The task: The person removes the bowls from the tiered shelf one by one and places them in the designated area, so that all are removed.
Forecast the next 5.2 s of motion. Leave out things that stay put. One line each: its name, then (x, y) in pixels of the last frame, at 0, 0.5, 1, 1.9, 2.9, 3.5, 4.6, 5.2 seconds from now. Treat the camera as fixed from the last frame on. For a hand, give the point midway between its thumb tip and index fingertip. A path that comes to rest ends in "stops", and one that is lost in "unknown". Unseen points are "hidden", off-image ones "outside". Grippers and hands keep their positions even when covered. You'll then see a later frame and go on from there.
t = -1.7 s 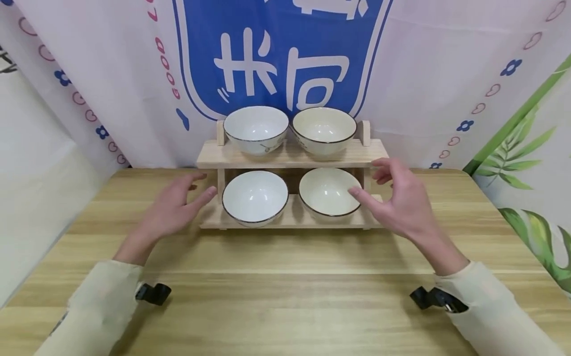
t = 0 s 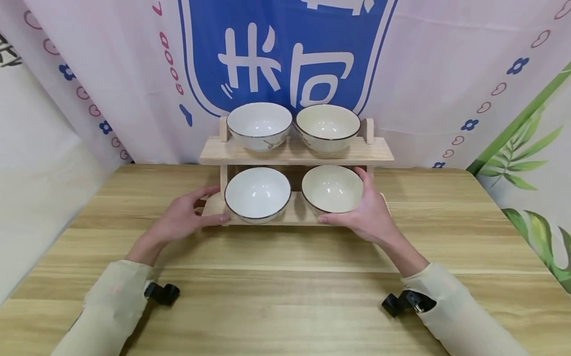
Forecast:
cream bowl with brown rim: (333, 191) (332, 191) (332, 195) (327, 219) (280, 258) (253, 262) (226, 263) (228, 263)
right hand: (328, 190) (330, 191) (331, 194) (324, 217) (278, 253) (252, 256) (226, 261) (231, 259)

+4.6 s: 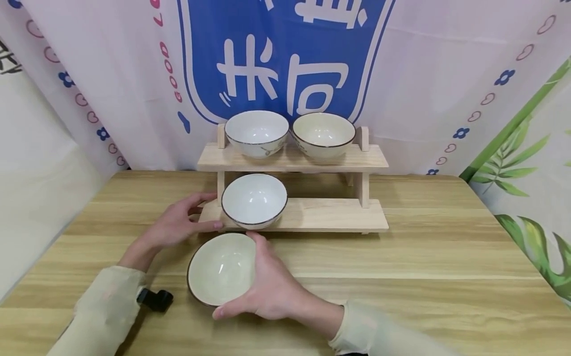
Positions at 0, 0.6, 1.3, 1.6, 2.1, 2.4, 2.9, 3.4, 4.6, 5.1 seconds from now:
white bowl with dark rim: (254, 201) (254, 201) (254, 201) (254, 201) (254, 201) (254, 201) (254, 200) (254, 200) (271, 204) (289, 216)
right hand: (223, 266) (228, 264) (268, 235) (273, 218) (270, 204) (267, 203) (254, 198) (252, 198) (272, 203) (289, 214)

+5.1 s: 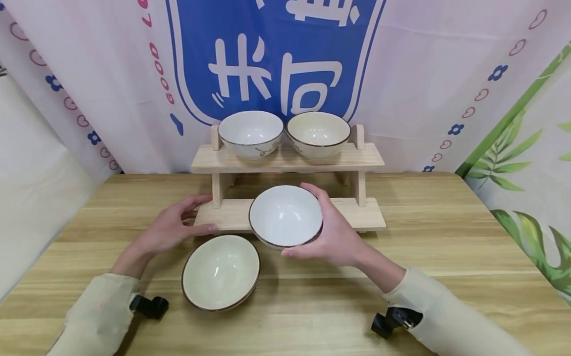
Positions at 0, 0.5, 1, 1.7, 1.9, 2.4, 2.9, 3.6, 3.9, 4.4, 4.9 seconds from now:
white bowl with dark rim: (285, 217) (296, 241) (299, 252) (297, 261) (298, 263) (299, 266) stops
right hand: (285, 215) (296, 237) (298, 249) (297, 257) (297, 258) (298, 261) (298, 263) (299, 265) (300, 264) (312, 233) (336, 172)

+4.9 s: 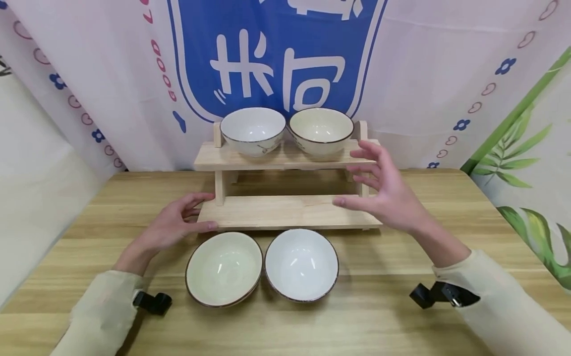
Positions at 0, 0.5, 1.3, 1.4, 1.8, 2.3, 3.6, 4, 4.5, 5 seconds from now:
cream bowl with brown rim: (320, 132) (320, 132) (320, 132) (321, 131) (320, 131) (320, 131) (323, 132) (330, 136) (343, 148) (359, 178)
right hand: (338, 169) (338, 142) (330, 128) (329, 127) (322, 126) (321, 126) (321, 128) (328, 133) (341, 145) (357, 176)

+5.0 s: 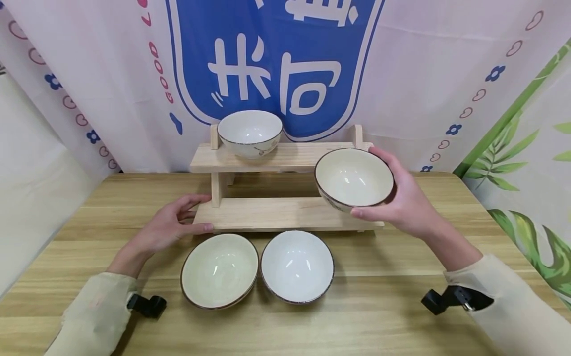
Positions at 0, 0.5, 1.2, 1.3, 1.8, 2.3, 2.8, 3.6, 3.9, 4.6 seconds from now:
cream bowl with brown rim: (354, 180) (368, 214) (372, 247) (373, 250) (375, 258) (373, 264) (372, 263) (370, 263) (370, 264) (358, 267)
right hand: (353, 178) (366, 214) (373, 244) (373, 246) (375, 255) (374, 260) (374, 261) (372, 262) (371, 262) (356, 212)

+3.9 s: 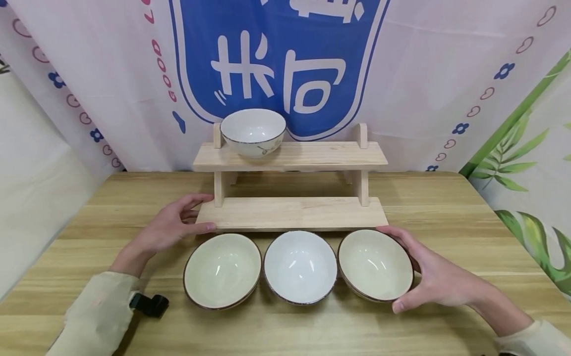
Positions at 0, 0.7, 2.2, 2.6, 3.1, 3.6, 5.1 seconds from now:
cream bowl with brown rim: (376, 266) (365, 270) stops
white bowl with dark rim: (253, 133) (253, 133) (253, 133) (253, 131) (252, 131) (251, 131) (320, 150)
right hand: (376, 263) (361, 213) (265, 126) (258, 124) (254, 125) (253, 125) (319, 146)

